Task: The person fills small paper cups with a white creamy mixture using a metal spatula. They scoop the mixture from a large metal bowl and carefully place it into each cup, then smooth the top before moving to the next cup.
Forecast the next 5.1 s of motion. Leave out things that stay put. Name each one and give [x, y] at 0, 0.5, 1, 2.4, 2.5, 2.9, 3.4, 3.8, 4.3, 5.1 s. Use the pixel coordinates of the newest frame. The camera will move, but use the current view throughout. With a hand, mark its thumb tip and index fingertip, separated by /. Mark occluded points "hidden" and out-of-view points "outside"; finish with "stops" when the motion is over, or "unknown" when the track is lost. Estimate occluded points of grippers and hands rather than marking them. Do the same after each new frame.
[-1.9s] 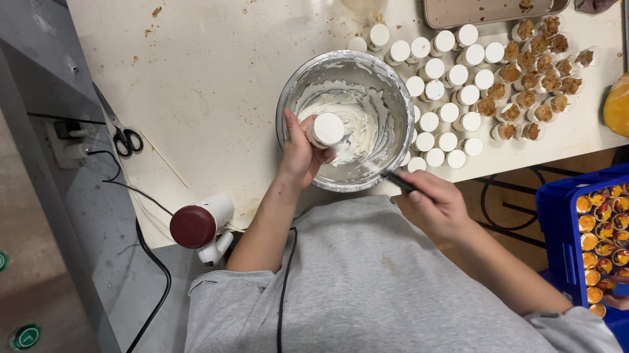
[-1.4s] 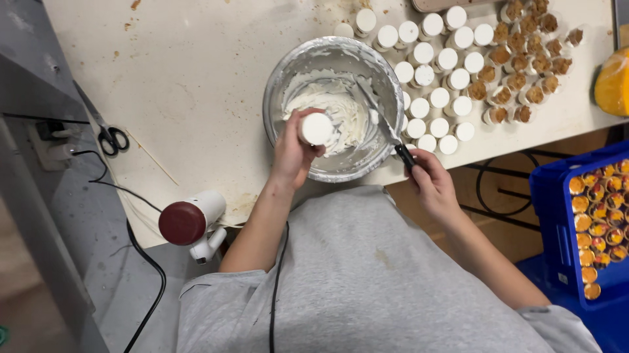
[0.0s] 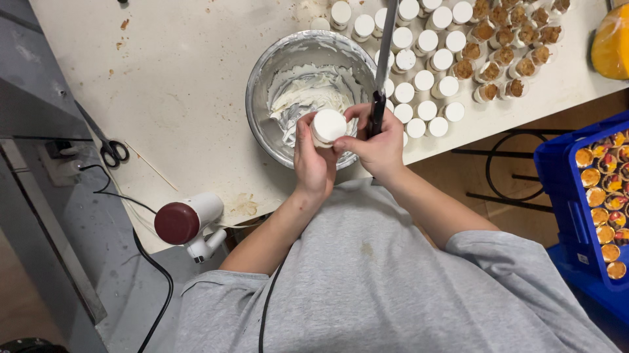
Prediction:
metal spatula with black handle: [382, 69] [367, 87] [304, 125] [595, 135] [594, 131] [588, 120] [540, 59] [440, 69] [400, 113] [376, 137]
small dessert cup: [328, 127] [336, 161] [352, 195] [479, 106] stops
small dessert cup: [462, 70] [462, 70] [462, 70] [462, 70] [462, 70] [457, 86] [495, 96] [408, 126] [250, 143] [252, 143]
left hand: [297, 124]/[319, 114] [326, 133]/[344, 149] [360, 174]/[363, 194] [466, 123]/[470, 94] [468, 109]/[465, 79] [450, 99]/[444, 80] [492, 114]/[488, 85] [410, 139]/[406, 107] [244, 140]/[240, 129] [258, 147]/[254, 130]
right hand: [335, 143]/[362, 129] [351, 166]/[374, 138] [358, 185]/[354, 135] [560, 169]/[543, 170] [562, 166]/[545, 166] [556, 157]/[540, 157] [513, 113]/[504, 118] [418, 131]/[432, 133] [429, 126]/[431, 115] [405, 145]/[396, 143]

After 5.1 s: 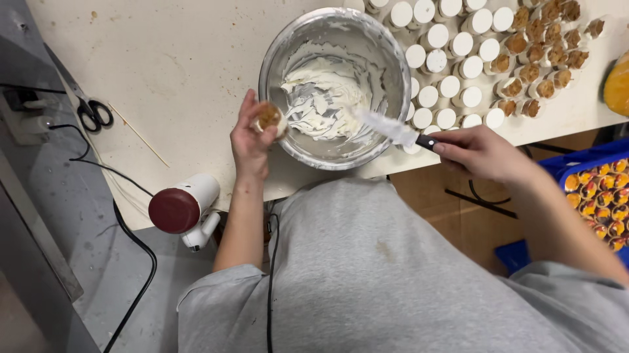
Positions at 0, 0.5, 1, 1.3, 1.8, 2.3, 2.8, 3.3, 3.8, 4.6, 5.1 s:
metal spatula with black handle: [403, 134] [377, 146] [423, 102] [403, 70] [404, 118] [395, 106] [393, 122] [355, 140] [392, 138] [402, 134] [420, 113]
small dessert cup: [268, 120] [319, 122] [277, 117] [287, 117] [295, 108] [287, 109] [298, 109] [293, 105] [313, 125] [325, 126] [300, 121]
left hand: [276, 126]/[268, 104] [332, 136]/[314, 106] [286, 122]/[273, 102] [295, 127]/[282, 105] [306, 119]/[289, 94] [295, 116]/[280, 94] [310, 119]/[293, 96] [302, 113]/[286, 92] [328, 137]/[307, 114] [341, 140]/[322, 107] [316, 133]/[294, 106]
right hand: [435, 149]/[421, 144] [413, 174]/[401, 158] [448, 119]/[443, 101] [432, 78]/[416, 69] [430, 118]/[422, 113] [418, 117]/[413, 105] [414, 130]/[410, 122] [384, 147]/[373, 139] [414, 158]/[408, 137] [460, 153]/[438, 140] [478, 128]/[458, 114]

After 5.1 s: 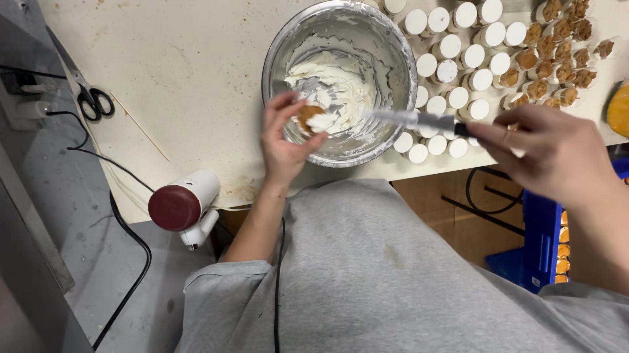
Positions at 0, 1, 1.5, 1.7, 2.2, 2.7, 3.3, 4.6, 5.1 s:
metal spatula with black handle: [432, 122] [363, 112] [347, 123] [375, 110] [339, 114] [375, 122] [441, 143] [479, 147] [468, 138]
large metal bowl of cream: [339, 84] [359, 86] [355, 86] [348, 86] [354, 88] stops
small dessert cup: [313, 120] [331, 158] [317, 148] [306, 142] [321, 149] [312, 140] [371, 135] [390, 134] [389, 134]
left hand: [327, 133]/[307, 104] [337, 173]/[333, 142] [324, 162]/[320, 134] [312, 155]/[305, 128] [328, 165]/[323, 135] [319, 152]/[308, 128] [378, 152]/[367, 117] [402, 154]/[388, 111] [400, 156]/[389, 110]
right hand: [488, 141]/[471, 126] [377, 138]/[384, 138] [376, 148]/[366, 135] [394, 135]/[394, 128] [361, 139]/[362, 130] [403, 151]/[395, 132] [487, 171]/[479, 154] [550, 177]/[527, 156] [543, 170]/[520, 150]

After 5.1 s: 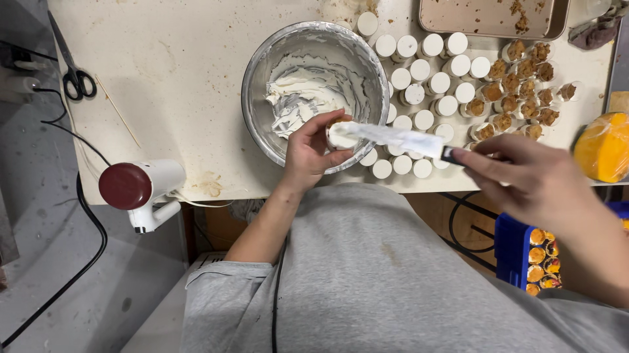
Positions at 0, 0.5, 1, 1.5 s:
metal spatula with black handle: [413, 142] [374, 102] [345, 91] [346, 113]
large metal bowl of cream: [316, 97] [316, 97] [303, 84] [314, 88]
small dessert cup: [342, 134] [266, 120] [221, 112] [244, 105]
left hand: [351, 156]/[343, 113] [272, 127]/[252, 99] [222, 116]/[210, 104] [236, 106]/[242, 98]
right hand: [478, 176]/[455, 154] [411, 130]/[401, 109] [364, 106]/[372, 109] [364, 130]/[368, 128]

